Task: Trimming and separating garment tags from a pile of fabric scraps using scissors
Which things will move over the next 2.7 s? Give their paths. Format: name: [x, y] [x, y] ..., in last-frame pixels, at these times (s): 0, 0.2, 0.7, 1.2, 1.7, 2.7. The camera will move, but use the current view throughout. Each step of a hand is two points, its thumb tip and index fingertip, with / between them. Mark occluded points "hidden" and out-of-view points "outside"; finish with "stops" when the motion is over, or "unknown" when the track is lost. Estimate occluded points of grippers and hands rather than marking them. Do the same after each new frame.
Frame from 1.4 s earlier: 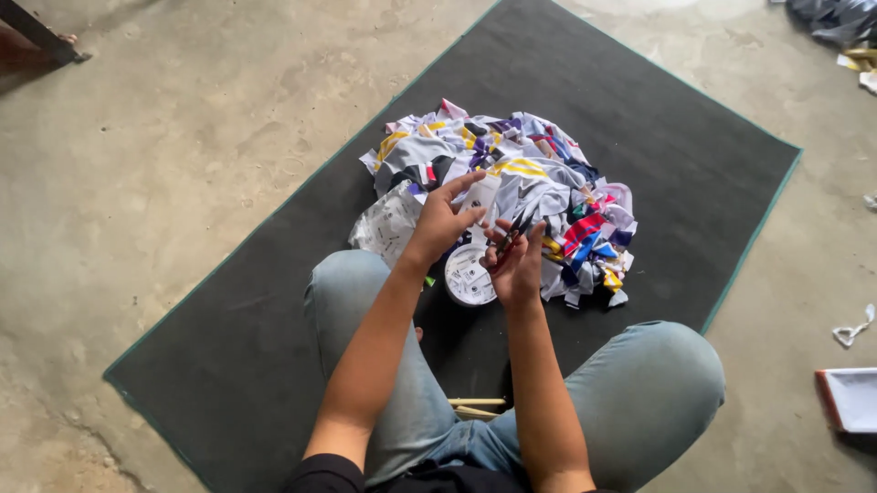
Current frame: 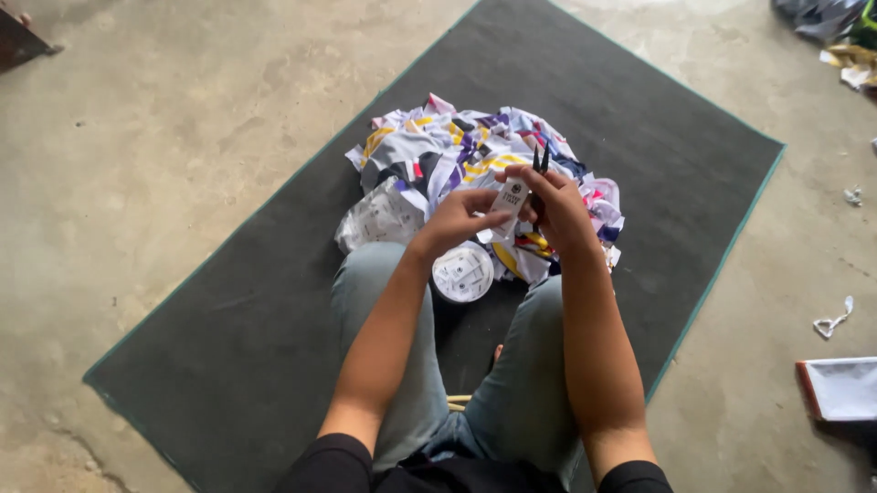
small black scissors: [540, 164] [548, 164] [557, 162] [539, 190] [527, 197] [518, 206]
white printed tag strip: [510, 201] [518, 200] [516, 223] [488, 220] [489, 209] [492, 217]
left hand: [512, 217]/[514, 199] [527, 218]/[524, 211] [516, 253]/[515, 242] [501, 216]/[498, 195] [499, 211]/[494, 177] [506, 223]/[508, 200]
right hand: [524, 165]/[511, 165] [532, 165]/[519, 164] [536, 166]/[536, 167] [562, 167]/[549, 170] [530, 178]/[547, 171] [529, 187]/[529, 176]

